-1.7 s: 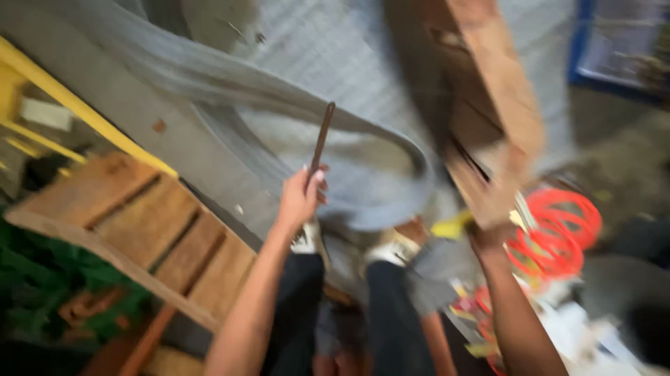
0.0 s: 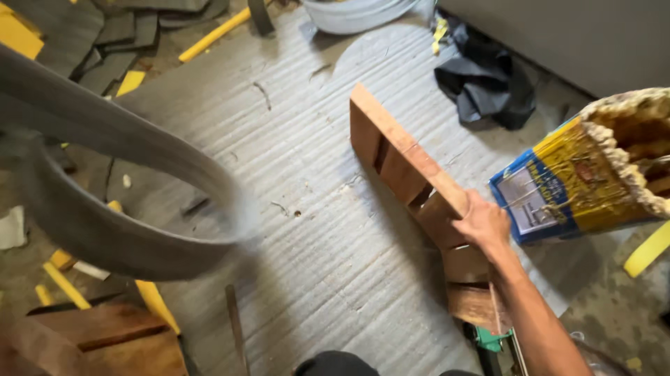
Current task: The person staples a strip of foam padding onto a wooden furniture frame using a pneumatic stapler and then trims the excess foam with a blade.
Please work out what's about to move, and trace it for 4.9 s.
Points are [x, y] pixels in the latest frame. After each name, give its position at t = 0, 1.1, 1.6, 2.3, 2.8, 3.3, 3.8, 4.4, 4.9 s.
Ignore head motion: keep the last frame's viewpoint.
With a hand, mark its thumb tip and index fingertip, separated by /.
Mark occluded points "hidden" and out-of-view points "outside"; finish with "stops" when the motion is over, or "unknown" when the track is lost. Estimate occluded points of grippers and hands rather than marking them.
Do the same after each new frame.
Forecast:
wooden slatted furniture frame: [421, 209] [443, 230] [495, 261] [487, 256] [263, 223] [277, 223] [272, 222] [285, 222] [283, 219]
long grey foam strip: [157, 157] [340, 197] [364, 218] [327, 225] [324, 202] [333, 203] [356, 209] [368, 215] [369, 212]
green pneumatic stapler: [492, 347] [492, 347] [492, 347] [492, 347] [492, 347] [492, 347] [492, 347] [497, 326] [587, 287]
coiled orange air hose: outside outside outside outside outside outside outside outside [529, 372]
left hand: [67, 50]/[26, 27] [270, 216]/[300, 204] [263, 218]/[291, 210] [419, 204]/[405, 200] [418, 199]/[405, 193] [444, 201]/[444, 193] [506, 250]/[533, 227] [515, 272]/[543, 240] [502, 273]/[520, 227]
right hand: [450, 223]/[464, 195] [506, 188]/[504, 181] [530, 249]/[548, 239] [530, 234]/[541, 224] [531, 256]/[542, 244] [560, 266]/[573, 255] [534, 260]/[543, 250] [486, 351]/[504, 331] [612, 312]/[573, 306]

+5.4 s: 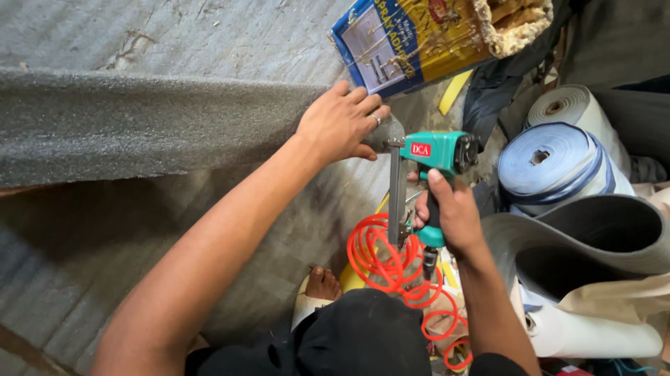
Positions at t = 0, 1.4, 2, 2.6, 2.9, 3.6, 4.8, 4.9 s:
wooden slatted furniture frame: [16, 191] [37, 203] [298, 179] hidden hidden [300, 211] [254, 214] [249, 214]
long grey foam strip: [178, 127] [113, 133] [100, 190] [151, 186] [95, 206] outside outside outside
green pneumatic stapler: [429, 178] [345, 160] [319, 165] [225, 198] [128, 229] outside outside outside
coiled orange air hose: [398, 261] [350, 260] [343, 264] [308, 292] [266, 314] [169, 374] outside outside
left hand: [371, 164]/[383, 107] [295, 105]/[286, 104] [230, 123]/[221, 125] [115, 156]/[107, 157] [33, 174]/[27, 176] outside outside outside
right hand: [434, 171]/[413, 178] [364, 127]/[351, 141] [342, 131]/[332, 144] [288, 138]/[295, 157] [229, 145]/[241, 166] [64, 200]/[114, 210] outside/[13, 232] outside/[10, 241]

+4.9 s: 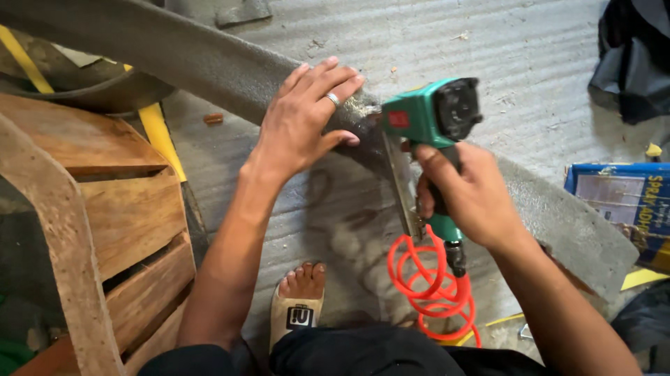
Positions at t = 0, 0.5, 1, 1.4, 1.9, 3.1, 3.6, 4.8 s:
wooden slatted furniture frame: [565, 266] [558, 265] hidden hidden hidden [505, 252] [514, 251] [526, 241]
long grey foam strip: [356, 123] [363, 125] [392, 143] [338, 130] [364, 149] [379, 157] [387, 152] [382, 131]
green pneumatic stapler: [431, 146] [442, 165] [506, 195] [516, 213] [556, 246] [601, 275] [611, 293] [485, 256]
coiled orange air hose: [431, 284] [451, 293] [465, 312] [480, 313] [494, 326] [516, 342] [519, 347] [537, 348]
left hand: [354, 141]/[360, 79] [354, 146]/[360, 81] [402, 166]/[404, 96] [433, 189]/[455, 126] [484, 217]/[498, 151] [516, 235]/[545, 174] [535, 238]/[576, 184] [254, 200]/[235, 190]
right hand: [421, 148]/[406, 157] [433, 167]/[434, 191] [511, 189]/[492, 207] [516, 214]/[498, 221] [559, 239]/[535, 244] [610, 274]/[587, 282] [622, 291]/[598, 301] [472, 277]/[492, 251]

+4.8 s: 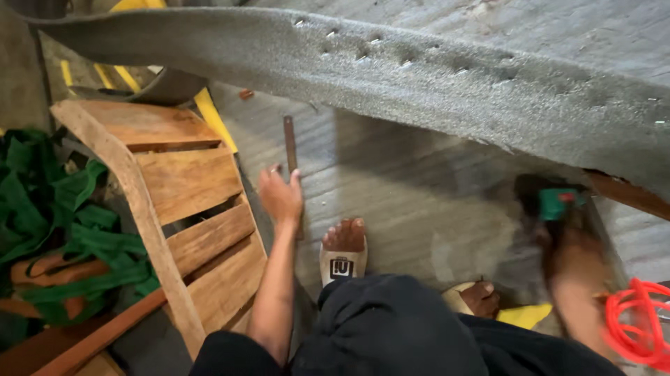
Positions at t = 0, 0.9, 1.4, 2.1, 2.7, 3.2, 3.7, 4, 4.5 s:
wooden slatted furniture frame: [623, 191] [625, 200] [554, 191] [577, 203] [574, 205] [506, 159] [456, 126] [433, 110] [433, 110]
long grey foam strip: [419, 84] [466, 102] [440, 108] [401, 97] [412, 102] [424, 107] [394, 118] [429, 118] [438, 113]
long flat metal blade: [292, 167] [649, 262] outside [381, 5] outside outside [328, 50] [326, 46] [326, 53]
green pneumatic stapler: [563, 214] [521, 240] stops
coiled orange air hose: [639, 324] [560, 311] stops
left hand: [296, 174]/[278, 166] [369, 68]/[367, 33] [309, 39]/[304, 36] [299, 37]/[296, 32] [302, 40]/[300, 37] [304, 38]/[294, 34] [306, 45]/[300, 45] [307, 64]/[301, 62] [309, 78]/[304, 77]
right hand: [545, 239]/[572, 207] outside outside [419, 35]/outside outside outside [293, 9]/[303, 14] [267, 15]/[279, 14] [303, 37]/[307, 32]

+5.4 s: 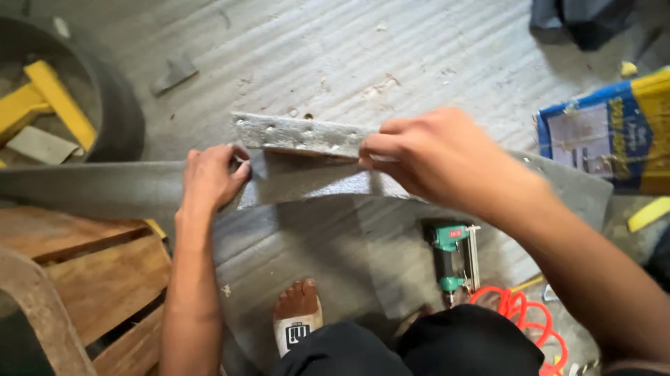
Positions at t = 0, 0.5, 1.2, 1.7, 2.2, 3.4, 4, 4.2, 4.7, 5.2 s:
wooden slatted furniture frame: [325, 159] [325, 159] [325, 159] [325, 159] [325, 159] [452, 160] [441, 162] stops
long grey foam strip: [335, 157] [363, 143] [364, 136] [371, 129] [374, 123] [436, 134] [436, 141] [439, 146] [438, 148] [444, 146]
long flat metal blade: [375, 159] [421, 159] [519, 154] [567, 155] [635, 186] [566, 160] [551, 209] outside [621, 150] [639, 191]
left hand: [248, 165]/[242, 159] [247, 171]/[245, 161] [245, 169]/[241, 159] [243, 167]/[238, 158] [233, 165]/[226, 158] [322, 110]/[320, 76] [407, 126]/[400, 98] [406, 127]/[388, 115] [406, 131]/[384, 123] [406, 131]/[382, 123]
right hand: [373, 165]/[378, 158] [426, 159]/[420, 153] [507, 158]/[509, 152] [566, 159]/[567, 152] [662, 196]/[667, 188] [551, 175]/[541, 170] [565, 192]/[560, 183] outside [624, 146]/[625, 157] [641, 184]/[642, 188]

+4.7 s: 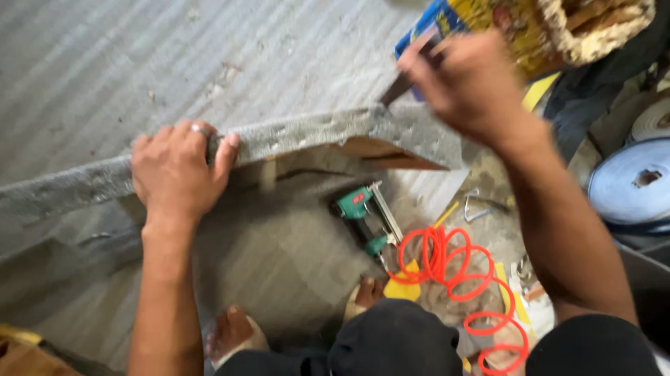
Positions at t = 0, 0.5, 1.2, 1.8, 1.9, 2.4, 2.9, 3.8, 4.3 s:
wooden slatted furniture frame: [283, 156] [281, 155] [296, 153] [295, 151] [286, 154] [283, 154] [290, 148] [301, 144] [245, 148]
long grey foam strip: [277, 138] [283, 132] [299, 132] [291, 133] [280, 136] [281, 136] [291, 126] [300, 125] [163, 151]
long flat metal blade: [410, 75] [441, 105] [492, 112] [491, 149] [477, 145] [478, 155] [449, 150] [421, 248] hidden
left hand: [235, 138]/[211, 139] [236, 137]/[209, 140] [235, 138]/[206, 143] [241, 139]/[214, 143] [245, 138]/[217, 141] [230, 140]/[204, 143] [236, 128]/[205, 130] [287, 150]/[273, 101] [304, 139]/[274, 99]
right hand: [412, 69]/[423, 77] [440, 97]/[447, 99] [495, 97]/[485, 112] [485, 129]/[480, 136] [478, 131]/[479, 139] [491, 148]/[487, 152] [450, 185]/[451, 179] [439, 192]/[452, 171] [461, 181]/[469, 166]

